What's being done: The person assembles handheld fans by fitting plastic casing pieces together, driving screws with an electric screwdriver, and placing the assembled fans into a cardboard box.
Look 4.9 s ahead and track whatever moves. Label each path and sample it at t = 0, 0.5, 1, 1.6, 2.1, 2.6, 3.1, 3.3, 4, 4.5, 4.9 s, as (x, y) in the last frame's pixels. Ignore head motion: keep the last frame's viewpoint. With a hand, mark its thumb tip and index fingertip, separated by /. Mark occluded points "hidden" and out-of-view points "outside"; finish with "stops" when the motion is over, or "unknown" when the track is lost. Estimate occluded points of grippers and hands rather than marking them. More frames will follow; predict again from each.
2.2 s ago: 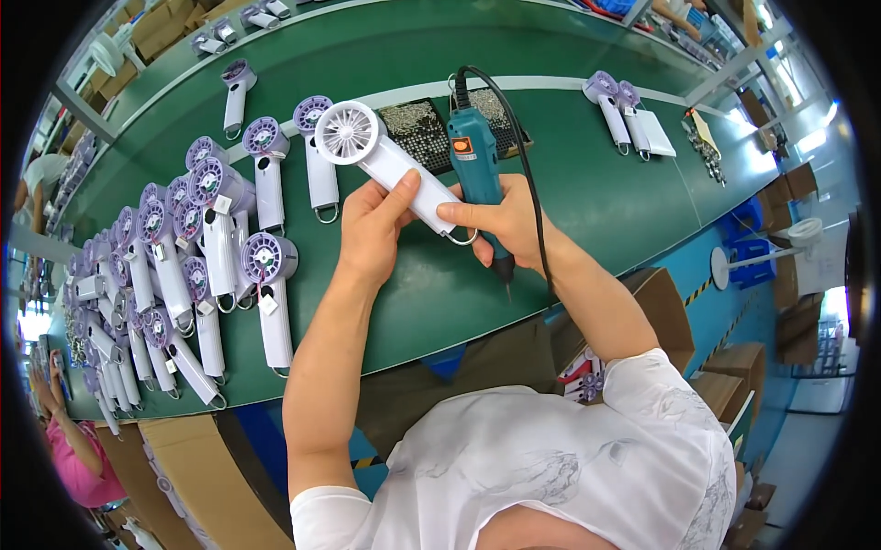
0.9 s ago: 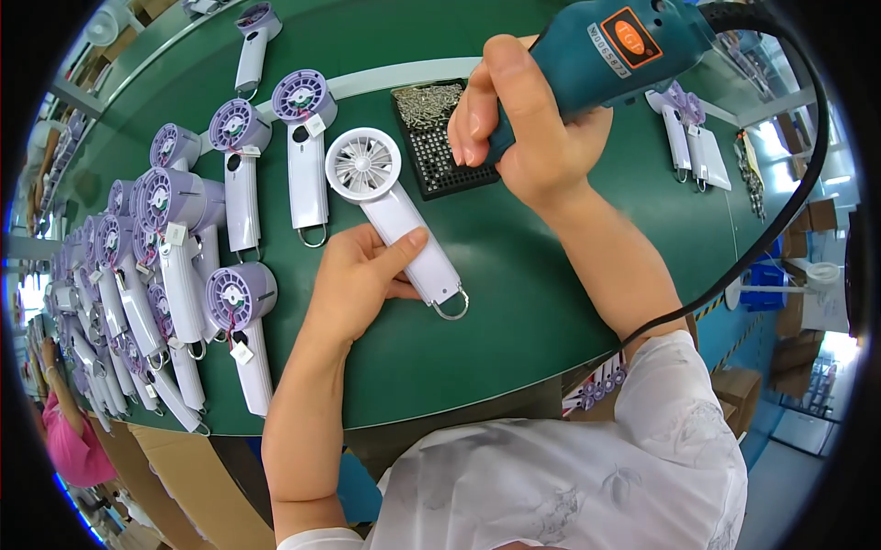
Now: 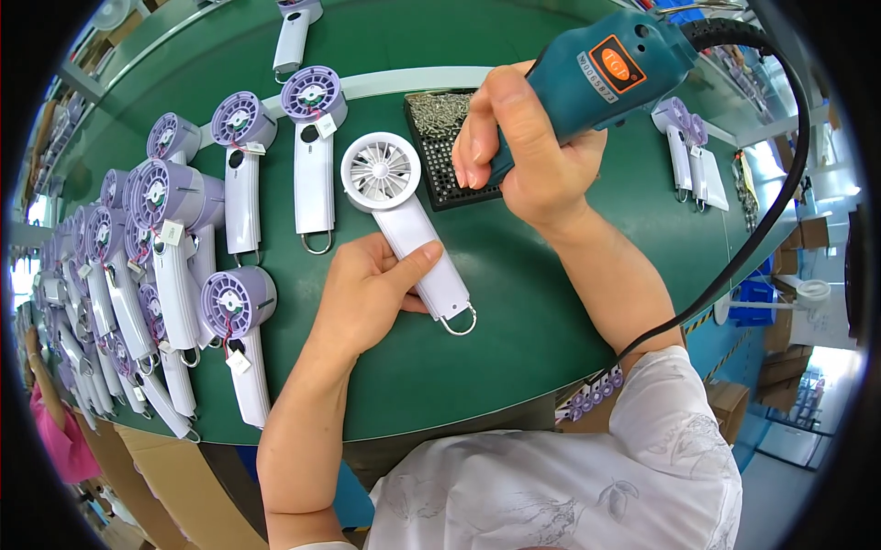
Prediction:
teal electric screwdriver: (585, 85) (646, 113) (671, 336) (643, 350) (618, 341) (582, 314) (681, 157) (590, 176) (496, 199) (505, 185) (548, 173)
white and purple handheld fan: (406, 227) (409, 222) (412, 222) (411, 222) (408, 210) (414, 226) (408, 243) (427, 286) (466, 328) (472, 317) (478, 323)
left hand: (436, 242)/(433, 254) (440, 236)/(434, 252) (438, 231)/(439, 249) (437, 232)/(438, 251) (440, 226)/(440, 241) (440, 240)/(438, 253) (430, 299)/(390, 297) (427, 335)/(393, 340) (436, 319)/(413, 278) (449, 308)/(454, 214) (457, 314)/(466, 228)
right hand: (484, 80)/(481, 108) (616, 79)/(535, 71) (715, 354)/(566, 292) (610, 405)/(510, 314) (526, 418)/(506, 338) (465, 365)/(476, 338) (611, 189)/(587, 176) (536, 211)/(522, 207) (480, 242)/(480, 241) (474, 231)/(486, 226) (582, 136)/(505, 163)

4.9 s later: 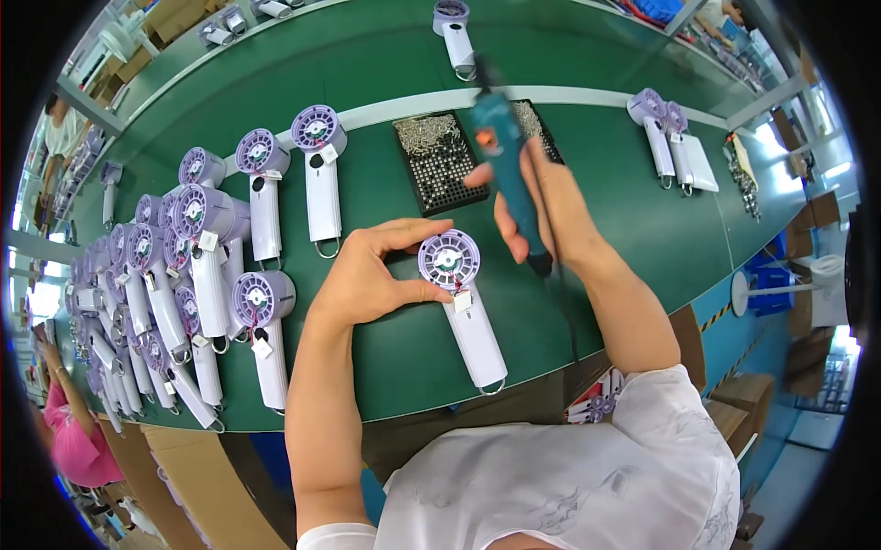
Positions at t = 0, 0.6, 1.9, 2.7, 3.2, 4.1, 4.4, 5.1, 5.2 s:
teal electric screwdriver: (508, 168) (549, 75) (567, 113) (563, 137) (582, 135) (605, 151) (578, 158) (543, 155) (525, 161)
left hand: (446, 299)/(449, 225) (452, 299)/(452, 222) (448, 296)/(448, 222) (454, 294)/(455, 220) (435, 246)/(438, 223) (449, 271)/(443, 210) (446, 298)/(453, 219) (448, 291)/(451, 230) (443, 291)/(443, 230)
right hand: (529, 132)/(474, 165) (501, 59)/(481, 74) (549, 70)/(501, 82) (574, 92)/(494, 112) (606, 87)/(515, 102) (624, 106)/(524, 113) (599, 110)/(495, 131) (463, 175)/(425, 176) (424, 199)/(409, 196)

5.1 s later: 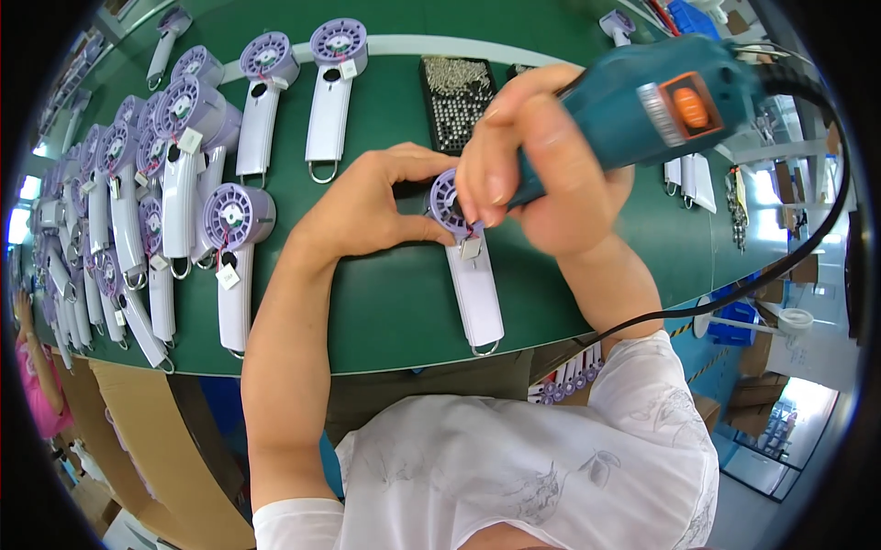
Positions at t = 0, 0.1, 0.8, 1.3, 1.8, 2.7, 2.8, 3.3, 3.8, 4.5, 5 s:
teal electric screwdriver: (619, 117) (598, 116) (475, 132) (671, 9) (631, 39) (644, 55) (646, 57) (651, 52) (644, 9) (436, 232) (774, 79)
white and purple handheld fan: (469, 264) (464, 269) (458, 276) (453, 254) (456, 265) stops
white and purple handheld fan: (618, 27) (618, 27) (618, 27) (618, 27) (646, 70) (652, 46) (658, 50) (648, 24) outside (191, 174) (271, 116)
left hand: (445, 245)/(460, 182) (439, 244)/(451, 180) (420, 210)/(432, 174) (431, 241)/(443, 175) (439, 252)/(457, 182) (435, 210)/(447, 152) (421, 168)/(437, 140) (394, 143)/(420, 150) (424, 130)/(433, 132) (338, 157)/(359, 145) (276, 135)/(267, 125)
right hand: (530, 112)/(485, 102) (475, 128)/(455, 122) (387, 198)/(391, 158) (616, 4)/(607, 8) (642, 53)/(646, 49) (656, 69)/(656, 63) (661, 72)/(660, 63) (664, 61)/(664, 51) (663, 33)/outside (442, 213)/(434, 66) (693, 52)/(722, 18)

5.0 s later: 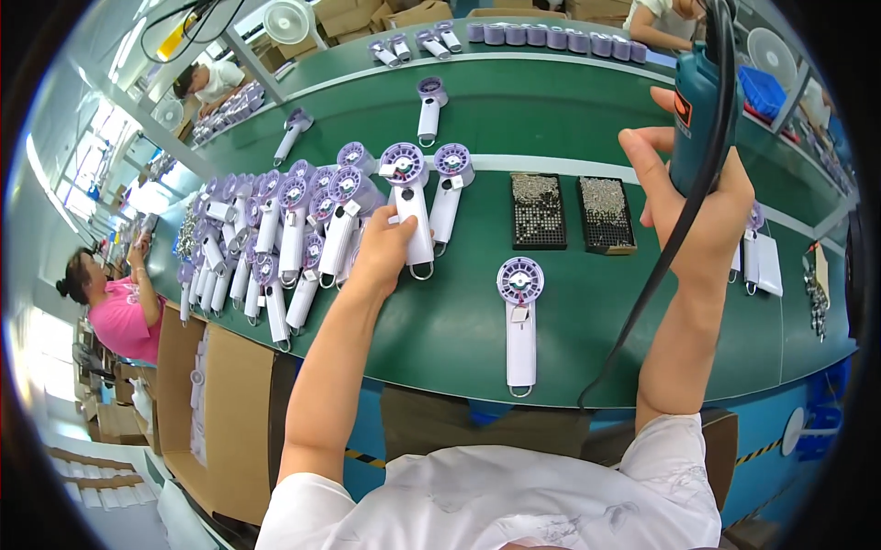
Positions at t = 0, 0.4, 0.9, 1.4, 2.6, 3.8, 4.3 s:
teal electric screwdriver: (697, 124) (707, 116) (707, 113) (705, 107) (652, 292) (661, 302) (661, 302)
white and purple handheld fan: (410, 203) (415, 198) (419, 200) (414, 202) (427, 216) stops
white and purple handheld fan: (429, 110) (429, 110) (429, 110) (429, 110) (478, 95) (664, 479) (557, 492)
left hand: (413, 216)/(409, 208) (436, 221)/(402, 211) (434, 230)/(400, 208) (440, 239)/(396, 209) (496, 108)/(480, 111) (640, 496)/(663, 477) (702, 384)/(724, 370)
right hand: (634, 141)/(657, 95) (647, 128)/(667, 100) (647, 125)/(668, 110) (652, 122)/(672, 107) (650, 277)/(654, 241) (642, 483)/(636, 479) (560, 500)/(559, 498)

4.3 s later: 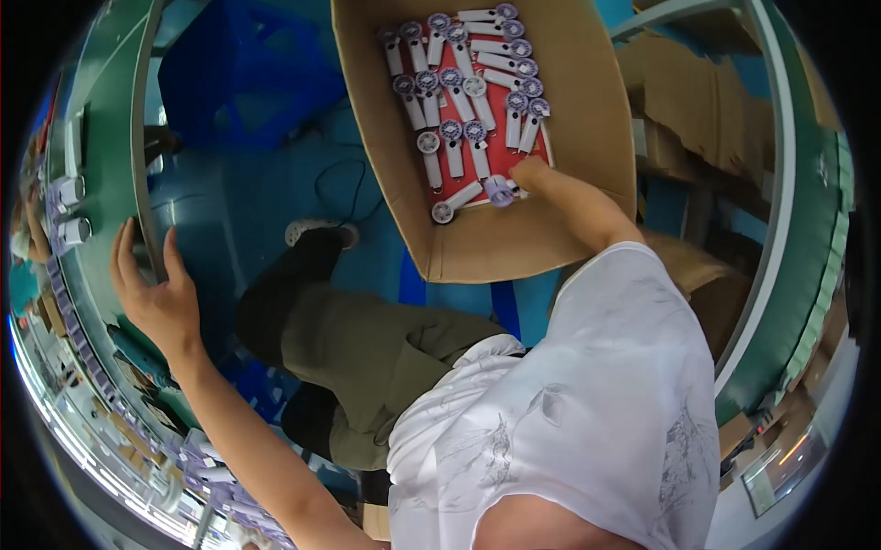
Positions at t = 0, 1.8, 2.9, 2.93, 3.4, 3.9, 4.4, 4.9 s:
white and purple handheld fan: (507, 188) (491, 196) hidden hidden hidden hidden (486, 203) (486, 203)
white and purple handheld fan: outside outside (180, 473) (178, 467) (172, 450) (252, 347) (495, 132) (532, 177)
left hand: (164, 231)/(130, 218) (184, 236)/(139, 220) (268, 468)/(262, 474) (269, 469)/(263, 475) (281, 467)/(278, 471) (273, 469)/(269, 471) (276, 470)/(263, 468) (269, 490)/(260, 485)
right hand: (521, 180)/(520, 178) (495, 176)/(495, 177) (164, 438)/(172, 448) (167, 437)/(175, 447) (163, 425)/(161, 426) (62, 350)/(41, 365) (525, 143)/(521, 126) (515, 179)/(516, 175)

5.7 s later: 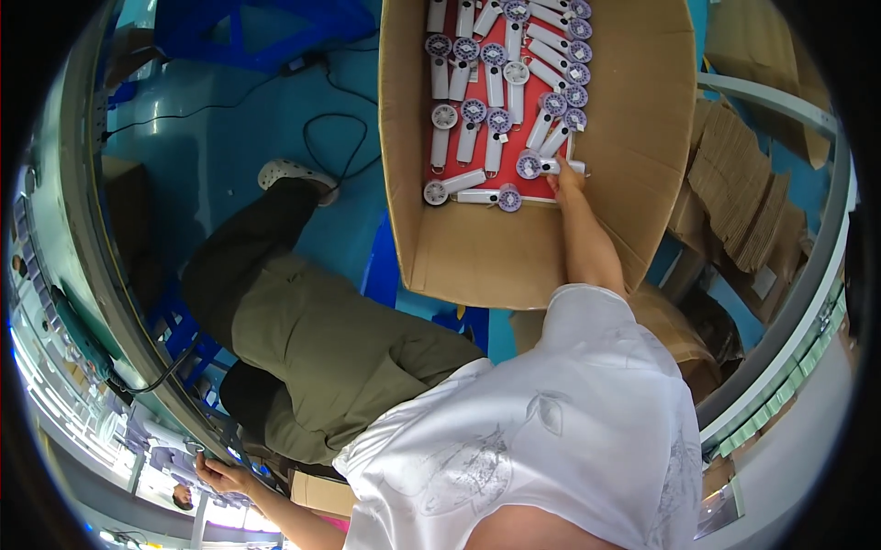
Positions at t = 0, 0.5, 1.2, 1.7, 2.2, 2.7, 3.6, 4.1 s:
white and purple handheld fan: (549, 166) (530, 175) hidden hidden hidden hidden hidden hidden
left hand: (202, 459)/(196, 451) (214, 458)/(205, 452) (210, 438)/(213, 438) (191, 437)/(174, 431) (172, 430)/(132, 419) (169, 427)/(134, 415) stops
right hand: (556, 154)/(559, 162) (517, 190)/(522, 179) (264, 256)/(239, 264) (151, 421)/(133, 417) (70, 309)/(79, 317) (85, 319)/(84, 316) unknown

